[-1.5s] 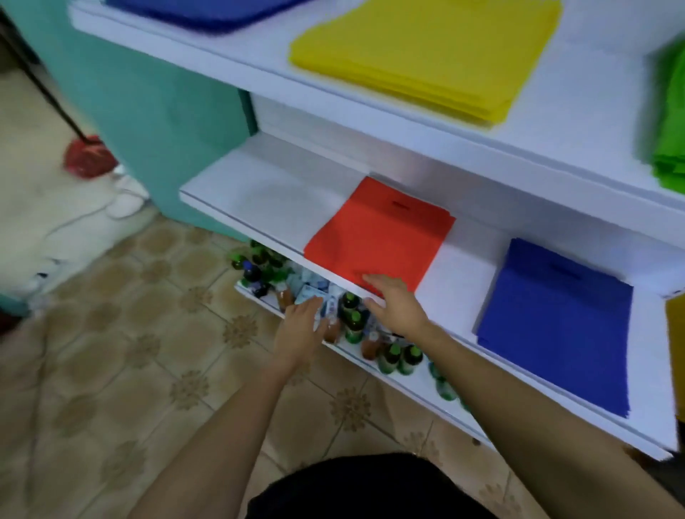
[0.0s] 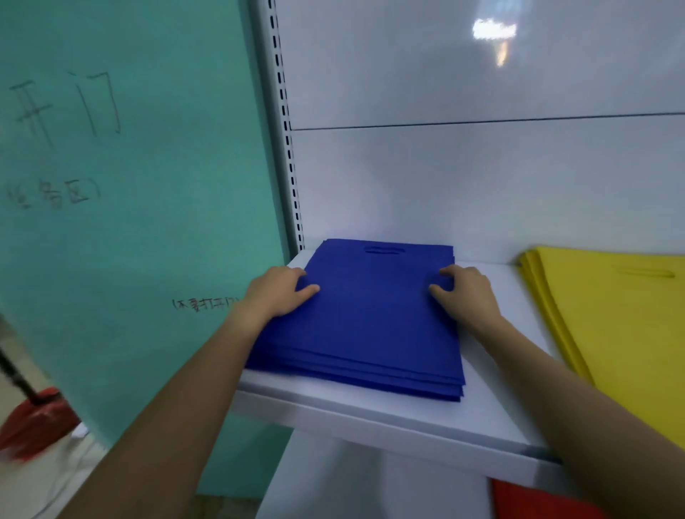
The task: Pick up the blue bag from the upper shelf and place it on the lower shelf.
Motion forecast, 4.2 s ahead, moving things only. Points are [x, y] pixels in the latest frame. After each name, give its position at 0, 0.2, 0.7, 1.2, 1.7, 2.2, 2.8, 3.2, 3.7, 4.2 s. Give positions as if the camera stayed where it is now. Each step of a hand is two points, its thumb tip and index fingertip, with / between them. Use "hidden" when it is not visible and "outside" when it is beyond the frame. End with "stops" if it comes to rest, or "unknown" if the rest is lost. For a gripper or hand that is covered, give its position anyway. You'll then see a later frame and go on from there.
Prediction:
blue tote bag: [371, 300] [369, 303] [368, 295] [415, 315] outside hidden outside outside outside outside
left hand: [317, 284]/[303, 271] [321, 285]/[303, 267] [310, 270]/[300, 271] [349, 258]/[356, 249] outside outside outside outside outside outside
right hand: [432, 284]/[442, 269] [433, 287]/[444, 267] [446, 277]/[460, 255] [539, 316]/[530, 283] outside unknown

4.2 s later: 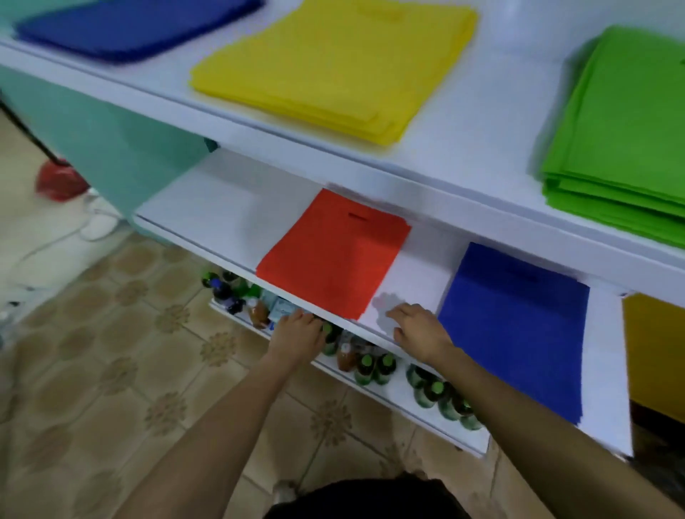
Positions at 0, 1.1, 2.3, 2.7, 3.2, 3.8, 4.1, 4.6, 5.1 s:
blue tote bag: [134, 19] [134, 19] outside outside [145, 66] [382, 392] [443, 426] [464, 364] [508, 331]
left hand: [317, 339]/[302, 352] outside outside outside [91, 17]/[105, 4] [303, 303]/[336, 288] [367, 354]/[403, 341] [392, 335]/[413, 318] [438, 325]/[445, 305]
right hand: [397, 324]/[387, 305] outside outside outside [214, 85]/[242, 26] [482, 505]/[576, 502] [517, 513]/[576, 507] [533, 403]/[548, 383] [576, 352]/[576, 330]

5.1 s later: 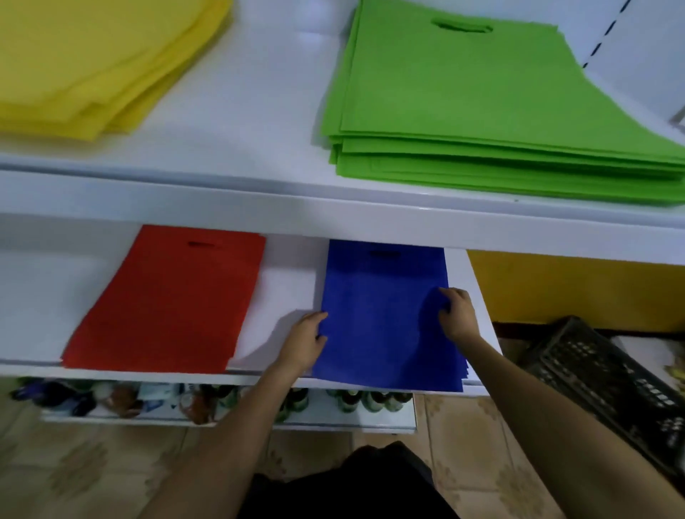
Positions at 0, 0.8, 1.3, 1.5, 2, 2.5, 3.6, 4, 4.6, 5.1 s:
blue tote bag: [387, 314] [366, 307] stops
blue tote bag: outside outside outside outside outside outside outside outside [302, 430] [356, 441]
left hand: [322, 335]/[323, 310] [227, 379]/[227, 353] outside outside unknown
right hand: [447, 310]/[441, 288] [293, 328]/[288, 301] outside outside unknown

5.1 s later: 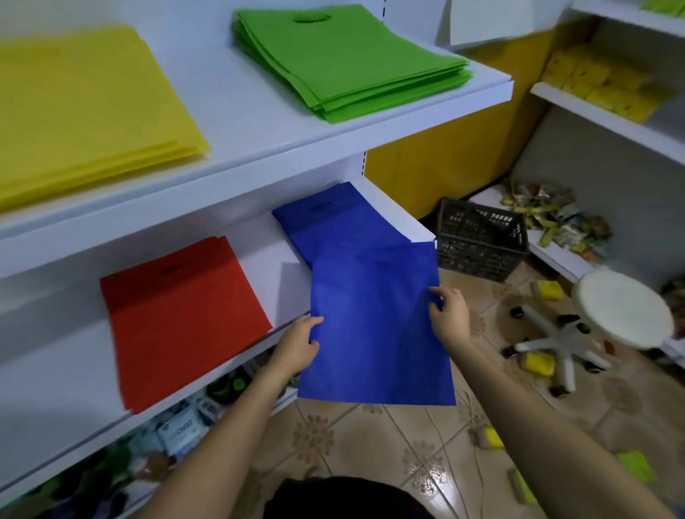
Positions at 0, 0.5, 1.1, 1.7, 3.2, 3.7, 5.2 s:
blue tote bag: [376, 323] [356, 257] [337, 242] [323, 227] stops
blue tote bag: outside outside outside outside outside outside [414, 354]
left hand: [312, 338]/[319, 314] [319, 280]/[316, 270] [328, 268]/[313, 259] [227, 455]/[202, 458] outside outside [338, 354]/[344, 329]
right hand: [434, 302]/[431, 286] [409, 226]/[397, 219] [383, 217]/[372, 209] [244, 368]/[220, 360] outside outside [480, 366]/[486, 337]

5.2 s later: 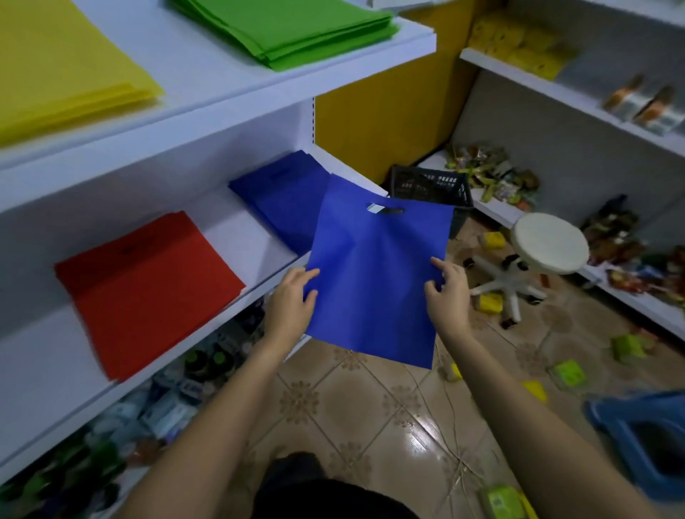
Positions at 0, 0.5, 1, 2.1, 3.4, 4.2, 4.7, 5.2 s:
blue tote bag: [377, 271] [361, 218] [308, 199] [296, 193] stops
left hand: [313, 286]/[315, 265] [325, 241]/[320, 230] [293, 221]/[281, 214] [200, 315]/[161, 326] unknown
right hand: [432, 277]/[435, 254] [407, 218]/[402, 199] [348, 178]/[338, 174] [219, 293]/[182, 287] outside outside outside outside

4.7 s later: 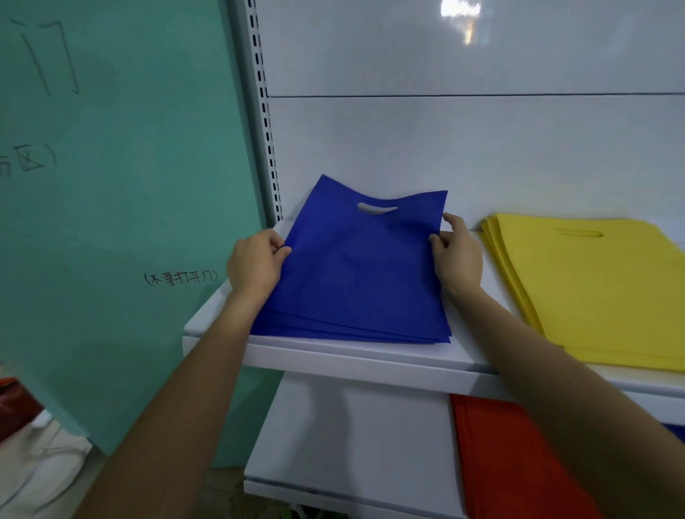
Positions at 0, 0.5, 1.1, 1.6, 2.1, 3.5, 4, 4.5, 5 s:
blue tote bag: [362, 262] [492, 306] outside outside outside outside outside hidden hidden
left hand: [287, 243]/[281, 244] [393, 256]/[402, 244] outside outside outside outside outside [278, 296]/[260, 275] [303, 266]/[281, 266]
right hand: [439, 233]/[445, 212] [614, 300]/[622, 268] outside outside outside outside outside/[397, 491] [351, 250]/[346, 216] [410, 253]/[424, 236]

